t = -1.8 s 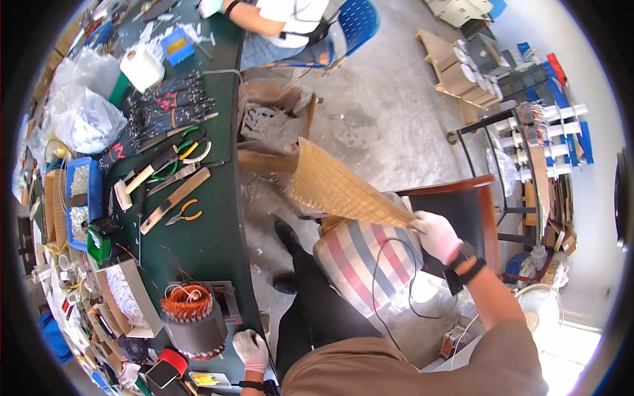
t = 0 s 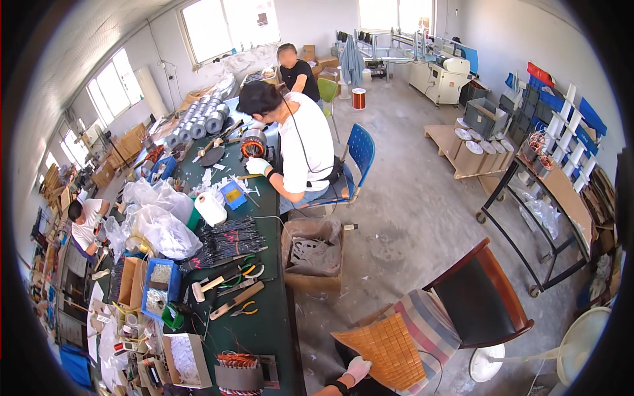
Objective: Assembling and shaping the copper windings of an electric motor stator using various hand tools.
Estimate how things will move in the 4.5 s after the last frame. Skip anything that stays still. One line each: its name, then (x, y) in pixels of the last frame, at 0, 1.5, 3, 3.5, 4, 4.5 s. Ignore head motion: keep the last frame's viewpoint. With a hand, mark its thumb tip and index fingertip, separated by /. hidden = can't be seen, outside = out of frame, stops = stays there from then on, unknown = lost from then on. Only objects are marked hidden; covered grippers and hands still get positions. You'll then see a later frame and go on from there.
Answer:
woven bamboo seat mat: (388, 351) (397, 339) hidden hidden hidden hidden
left hand: (372, 362)/(374, 364) (388, 369)/(381, 375) outside (235, 395)/(244, 387) outside/(245, 390) outside/(250, 392)
right hand: outside outside (249, 362)/(251, 354) (243, 365)/(251, 364) stops

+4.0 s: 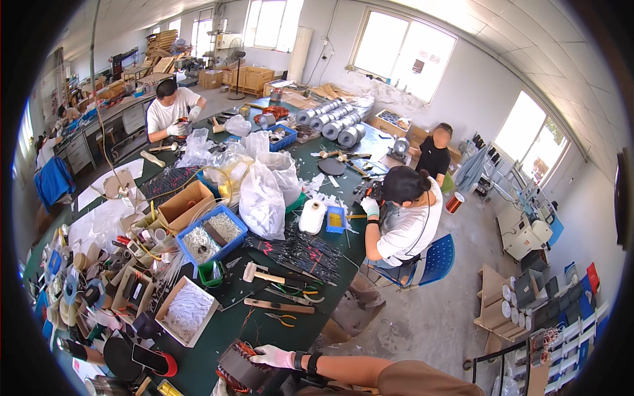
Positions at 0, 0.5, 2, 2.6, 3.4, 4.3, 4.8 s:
motor stator with copper windings: (244, 368) (244, 367) outside outside outside outside outside
rusty metal roller stand: (251, 362) (251, 362) (251, 362) (251, 362) (251, 362) (251, 362) (255, 348)
left hand: (219, 376)/(234, 378) (218, 379)/(230, 379) outside outside/(194, 393) outside outside outside
right hand: (251, 359)/(249, 360) (249, 363)/(250, 363) outside/(244, 388) outside outside (254, 391)/(242, 376) (264, 372)/(251, 363)

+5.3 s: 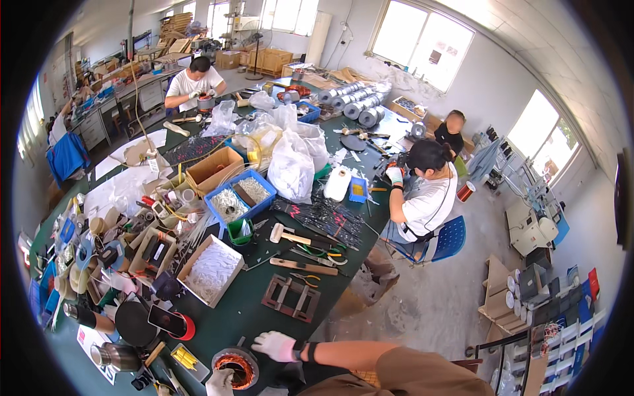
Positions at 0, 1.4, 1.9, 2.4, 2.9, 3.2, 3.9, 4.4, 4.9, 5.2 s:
motor stator with copper windings: (235, 368) (240, 374) (240, 372) (233, 343) (251, 343) (250, 345) (259, 341) (237, 335) (239, 337) (240, 343)
black round disc: (136, 323) (136, 323) (136, 323) (136, 323) (136, 323) (132, 326) (241, 337) (246, 339) (251, 341) (251, 341)
left hand: (229, 375)/(231, 371) (247, 379)/(245, 374) outside/(222, 394) (237, 339)/(234, 345) (168, 350)/(163, 351) (129, 339)/(130, 342) (231, 352)/(229, 358) (229, 338)/(215, 330) (226, 339)/(217, 333) (225, 346)/(217, 341)
right hand: (266, 351)/(257, 347) (264, 343)/(260, 333) (252, 392)/(251, 383) (260, 336)/(260, 328) (257, 346)/(261, 333) (259, 346)/(257, 330) (270, 343)/(267, 336) (256, 340)/(267, 324) (309, 308)/(309, 299) (288, 228)/(289, 225)

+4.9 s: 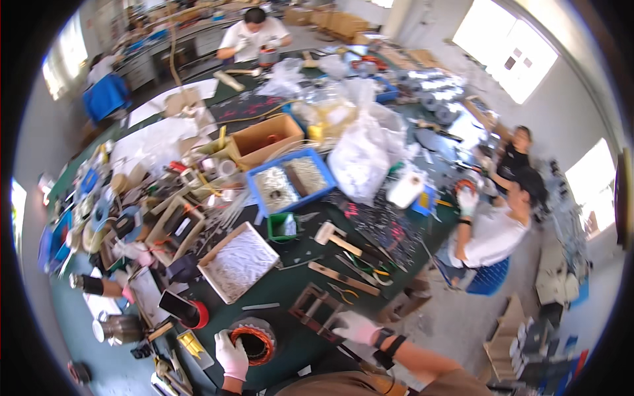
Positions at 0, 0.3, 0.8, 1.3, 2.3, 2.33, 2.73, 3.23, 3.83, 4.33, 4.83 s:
motor stator with copper windings: (252, 342) (250, 348) (250, 340) (250, 343) (260, 336) (260, 336) (260, 336) (252, 334) (264, 329) (263, 336) (257, 336)
rusty metal roller stand: (319, 312) (319, 311) (319, 311) (317, 310) (313, 299) stops
long wooden paddle with black taped ends: (179, 370) (179, 370) hidden hidden (173, 371) (174, 369) (183, 378) (284, 340) (301, 336) (264, 325) (262, 286)
left hand: (237, 342)/(228, 335) (235, 349)/(228, 342) (230, 342)/(221, 336) (232, 341)/(223, 335) (202, 382)/(190, 378) (201, 383)/(188, 380) (205, 394)/(200, 395) (273, 364)/(260, 349) (284, 357)/(274, 346) (277, 358)/(267, 354) (277, 355)/(266, 357)
right hand: (333, 327)/(335, 314) (334, 235)/(335, 231) (337, 290)/(338, 285) (321, 342)/(315, 330) (337, 344)/(333, 331) (336, 350)/(332, 337) (294, 387)/(291, 375) (303, 371)/(311, 361) (320, 364)/(328, 357) (299, 349)/(307, 339) (300, 337)/(307, 330)

